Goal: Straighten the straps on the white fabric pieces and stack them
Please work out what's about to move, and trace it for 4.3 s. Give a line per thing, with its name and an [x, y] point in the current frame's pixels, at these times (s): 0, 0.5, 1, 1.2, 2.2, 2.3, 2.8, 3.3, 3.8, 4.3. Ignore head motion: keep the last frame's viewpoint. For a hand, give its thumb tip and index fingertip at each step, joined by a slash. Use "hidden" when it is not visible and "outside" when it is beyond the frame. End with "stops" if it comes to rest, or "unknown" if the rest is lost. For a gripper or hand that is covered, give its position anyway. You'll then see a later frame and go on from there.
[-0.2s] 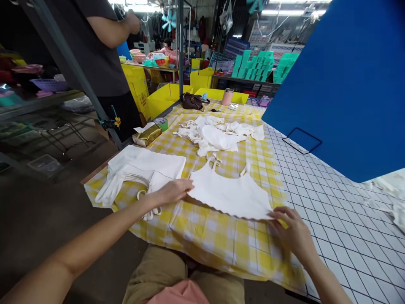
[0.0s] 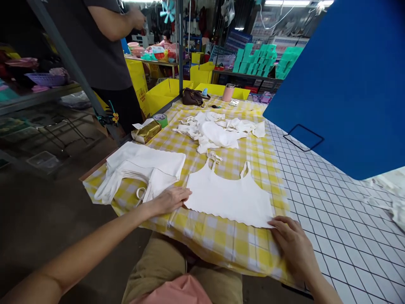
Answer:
white camisole with straps: [229, 198] [228, 199] [253, 214] [244, 213] [246, 166] [247, 158] [161, 141] [112, 149] [149, 160] [150, 160]
left hand: [183, 201]/[192, 198] [183, 198]/[192, 199] [179, 166]/[182, 169] [183, 167]/[185, 168] [186, 132]/[186, 134] [182, 123]/[181, 126] [106, 100]/[111, 105] [82, 124]/[88, 127] [125, 144]/[126, 147] [121, 143]/[118, 138]
right hand: [272, 226]/[267, 223] [273, 224]/[267, 220] [344, 218]/[341, 216] [317, 205]/[320, 206] [316, 155]/[317, 156] [324, 144]/[325, 147] [258, 112]/[263, 127] [170, 133]/[173, 143] [184, 155]/[184, 160] [207, 139]/[207, 135]

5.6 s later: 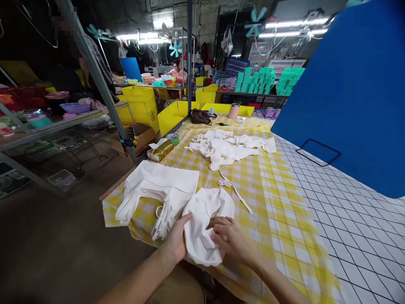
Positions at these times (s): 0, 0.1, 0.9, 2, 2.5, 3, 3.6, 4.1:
white camisole with straps: [206, 226] [206, 231] [230, 219] [286, 227] [392, 235] [269, 239] [246, 217] [243, 214]
left hand: [195, 213]/[200, 211] [191, 206]/[192, 201] [208, 217]/[210, 218] [207, 157]/[197, 157] [210, 127]/[184, 99] [216, 182]/[212, 169] [211, 184]/[213, 177] [212, 184]/[215, 179]
right hand: [212, 231]/[217, 242] [222, 228]/[232, 244] [241, 230]/[236, 227] [390, 216]/[382, 219] unknown

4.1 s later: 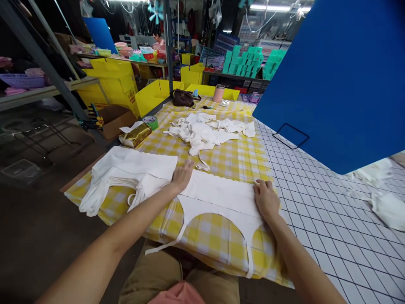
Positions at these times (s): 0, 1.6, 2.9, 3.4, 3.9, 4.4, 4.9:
white camisole with straps: [218, 196] [222, 199] [221, 199] [221, 198] [217, 192] [216, 189] [216, 187]
right hand: [258, 185]/[256, 181] outside [274, 265]/[272, 281] [264, 260]/[256, 255] [254, 220]/[253, 224] [247, 209]/[243, 213] [244, 205]/[241, 208]

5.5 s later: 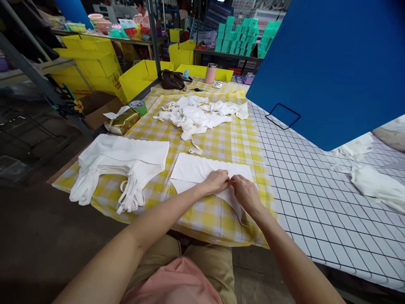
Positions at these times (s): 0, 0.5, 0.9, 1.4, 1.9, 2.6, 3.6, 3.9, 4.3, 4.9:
white camisole with straps: [210, 170] [212, 170] [217, 178] [211, 178] [207, 178] [208, 174] [210, 172] [213, 171] [216, 170] [218, 169]
left hand: [230, 183]/[228, 186] [224, 189]/[230, 188] [189, 174]/[200, 170] [186, 197]/[195, 183] [186, 198]/[196, 183] [201, 192]/[201, 194] [192, 187]/[188, 192] [195, 182]/[195, 183] [193, 178]/[194, 180] [196, 177]/[198, 177]
right hand: [234, 183]/[231, 186] [249, 231]/[247, 228] [199, 254]/[195, 248] [172, 258]/[169, 277] [226, 274]/[208, 240] [198, 193]/[203, 209] [197, 192]/[191, 192] [202, 182]/[199, 185] [205, 178]/[201, 182] [205, 176]/[201, 180]

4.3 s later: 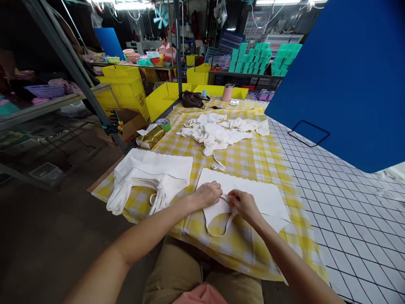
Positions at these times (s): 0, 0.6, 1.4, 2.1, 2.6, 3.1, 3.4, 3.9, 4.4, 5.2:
white camisole with straps: [242, 188] [243, 188] [241, 194] [240, 195] [238, 194] [253, 175] [240, 216] [243, 216] [141, 190] [160, 170]
left hand: [217, 195]/[218, 198] [220, 194]/[221, 195] [214, 196]/[220, 197] [208, 176]/[209, 173] [207, 176]/[205, 174] [203, 166]/[206, 166] [190, 214]/[203, 218] [184, 190]/[189, 190] [89, 145]/[97, 146] [136, 150]/[132, 152]
right hand: [230, 197]/[226, 200] [229, 194]/[225, 197] [224, 216]/[222, 214] [253, 237]/[246, 225] [270, 193]/[277, 194] [306, 201]/[310, 200] [291, 245]/[285, 241] [313, 233]/[302, 227] [196, 177]/[200, 189] [190, 162]/[192, 163]

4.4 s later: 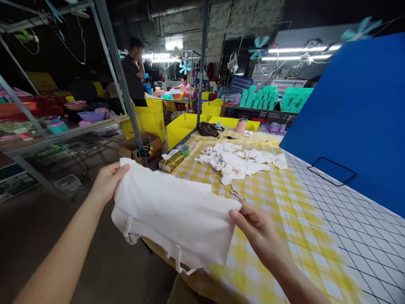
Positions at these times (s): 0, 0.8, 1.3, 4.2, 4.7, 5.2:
white camisole with straps: [174, 215] [179, 194] [179, 192] hidden hidden hidden
left hand: [134, 168]/[136, 168] [159, 172]/[154, 173] [163, 195]/[162, 182] outside unknown
right hand: [229, 209]/[231, 222] [209, 189]/[210, 190] [270, 274]/[268, 259] unknown

